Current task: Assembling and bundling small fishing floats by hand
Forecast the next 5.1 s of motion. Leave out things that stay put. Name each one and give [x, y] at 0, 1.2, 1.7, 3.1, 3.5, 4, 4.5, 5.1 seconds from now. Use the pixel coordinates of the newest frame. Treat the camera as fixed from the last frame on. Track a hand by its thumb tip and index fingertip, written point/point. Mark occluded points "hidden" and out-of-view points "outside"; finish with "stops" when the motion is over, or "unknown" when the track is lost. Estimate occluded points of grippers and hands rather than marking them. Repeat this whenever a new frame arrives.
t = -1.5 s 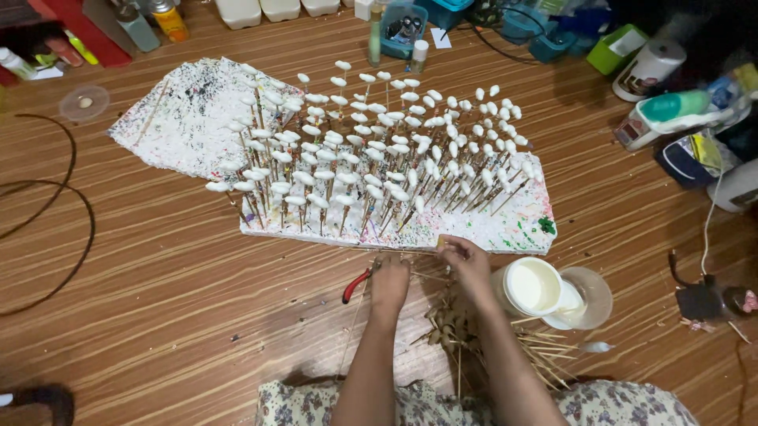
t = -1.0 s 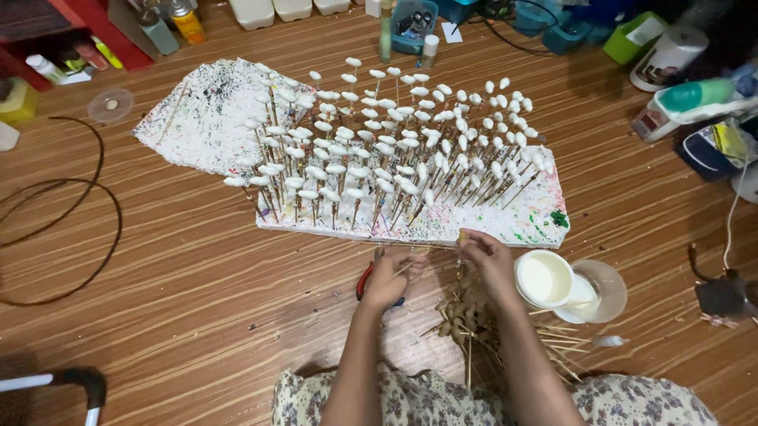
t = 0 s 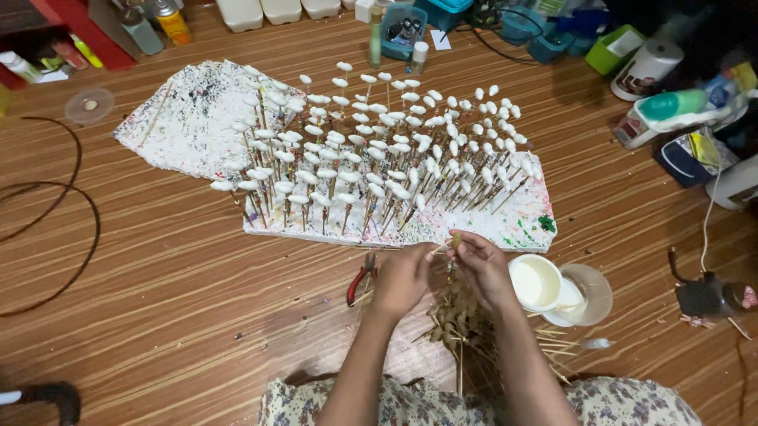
small tan float body: [456, 240] [451, 249] [445, 256] [458, 248] [422, 259] [426, 256] [425, 253] [437, 250]
thin bamboo stick: hidden hidden hidden [419, 250] [373, 265] [361, 265] stops
left hand: [429, 260]/[437, 254] [429, 270]/[430, 270] [423, 275]/[425, 273] [412, 259]/[416, 255] [362, 263]/[368, 256] [335, 260]/[343, 259] [338, 262]/[346, 261] [337, 258]/[344, 255]
right hand: [460, 247]/[457, 232] [451, 255]/[453, 247] [445, 263]/[444, 251] [458, 258]/[456, 245] [428, 266]/[424, 251] [432, 258]/[428, 244] [430, 256]/[428, 243] [438, 257]/[442, 245]

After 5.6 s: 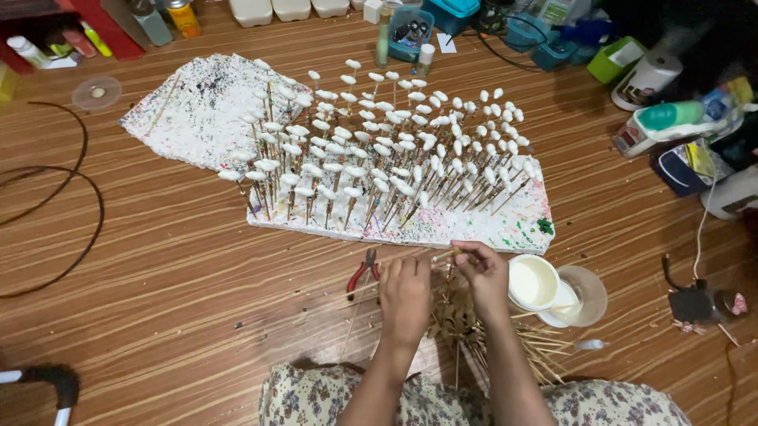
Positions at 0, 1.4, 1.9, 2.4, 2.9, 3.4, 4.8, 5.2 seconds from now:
small tan float body: [455, 251] hidden hidden hidden hidden [429, 252] [444, 252] [439, 247]
left hand: [428, 273]/[428, 264] [405, 274]/[405, 276] [402, 274]/[403, 275] [404, 273]/[402, 277] [392, 274]/[388, 274] [415, 260]/[418, 248] [422, 265]/[437, 276] [416, 270]/[417, 268]
right hand: [457, 257]/[458, 245] [442, 261]/[444, 263] [441, 264]/[449, 268] [438, 268]/[443, 274] [426, 269]/[426, 256] [431, 256]/[432, 242] [441, 258]/[440, 249] [441, 256]/[440, 243]

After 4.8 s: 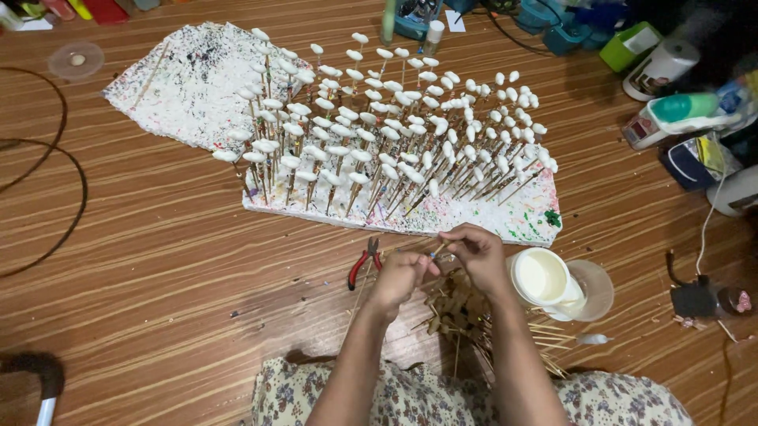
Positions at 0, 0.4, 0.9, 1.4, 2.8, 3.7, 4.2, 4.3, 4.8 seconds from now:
small blue float body: [394, 292] [394, 292] [394, 292] [394, 292] [394, 292] [394, 292] [398, 284] [403, 270] [420, 250]
left hand: [423, 255]/[439, 267] [417, 259]/[417, 257] [425, 260]/[428, 258] [413, 269]/[414, 267] [376, 277]/[377, 280] [362, 269]/[362, 273] [376, 269]/[373, 272] [381, 275]/[379, 280] [392, 265]/[392, 271]
right hand: [443, 248]/[443, 239] [443, 246]/[443, 232] [457, 238]/[452, 231] [488, 243]/[473, 245] [405, 270]/[409, 268] [400, 283]/[390, 269] [397, 296]/[398, 287] [400, 280]/[407, 271] [424, 251]/[415, 243]

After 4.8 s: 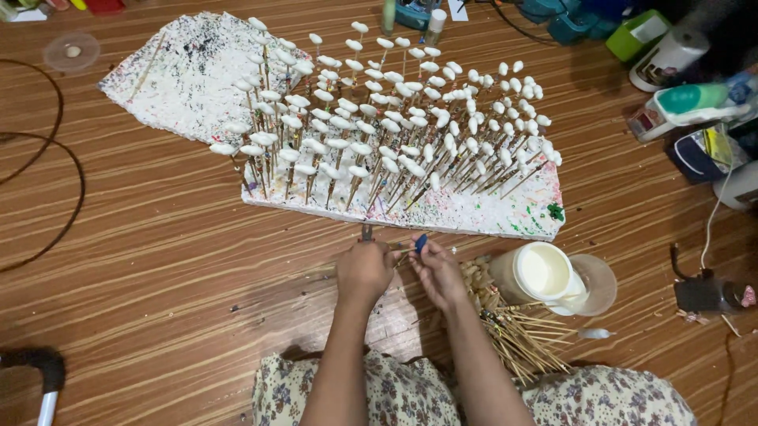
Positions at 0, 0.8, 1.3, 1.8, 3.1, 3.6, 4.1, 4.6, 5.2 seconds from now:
small blue float body: [420, 243] [418, 246] [441, 232] [439, 243] [449, 239] [446, 241] [438, 243] stops
thin bamboo stick: hidden hidden hidden hidden [391, 260] [390, 261] [420, 251] [416, 251] hidden
left hand: [393, 258]/[392, 264] [389, 268]/[397, 269] [388, 269]/[388, 269] [389, 267]/[396, 270] [426, 254]/[424, 251] [426, 253]/[427, 250] [421, 257]/[427, 253] [407, 259]/[412, 259] [375, 260]/[374, 263]
right hand: [425, 244]/[416, 236] [422, 250]/[421, 240] [438, 238]/[438, 224] [439, 249]/[438, 242] [453, 240]/[444, 230] [445, 245]/[438, 233] [438, 250]/[434, 236] stops

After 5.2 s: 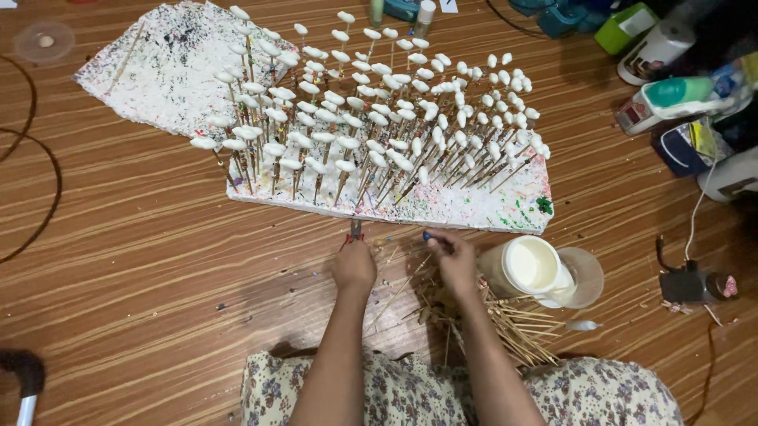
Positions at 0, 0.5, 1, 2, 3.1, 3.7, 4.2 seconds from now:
small blue float body: [426, 235] [412, 241] [422, 236] [417, 241] [403, 243] [424, 247] [429, 246]
thin bamboo stick: hidden [328, 299] [351, 265] [313, 270] [313, 270] hidden hidden
left hand: [366, 255]/[365, 259] [365, 257]/[364, 255] [395, 246]/[399, 248] [372, 252]/[371, 250] [360, 251]/[361, 253] [391, 264]/[394, 266] [388, 267]/[392, 266]
right hand: [429, 246]/[429, 235] [417, 251]/[417, 240] [425, 241]/[424, 231] [420, 248]/[419, 241] [384, 252]/[384, 241] [416, 253]/[415, 244] [420, 253]/[419, 243]

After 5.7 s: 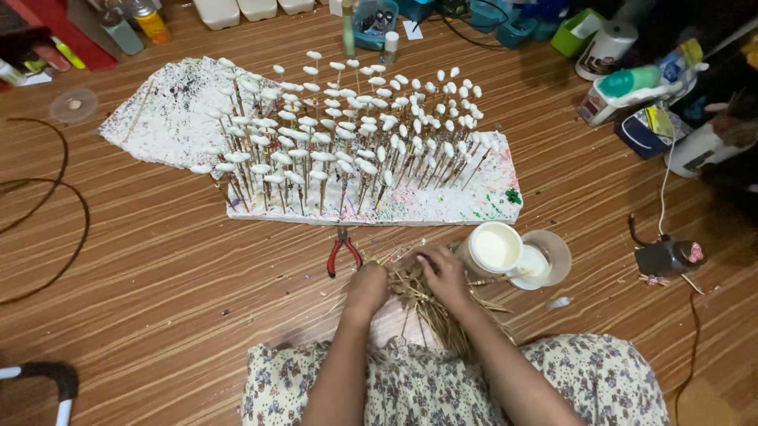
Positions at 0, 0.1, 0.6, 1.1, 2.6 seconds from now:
small blue float body: hidden hidden [423, 245] [429, 247] [405, 232]
left hand: [387, 288]/[381, 284] [391, 287]/[384, 278] [396, 269]/[391, 274] [384, 250]/[382, 257] [374, 253]/[378, 257]
right hand: [420, 257]/[417, 252] [424, 256]/[421, 250] [421, 249]/[419, 242] [425, 251]/[424, 244] [412, 235]/[411, 232]

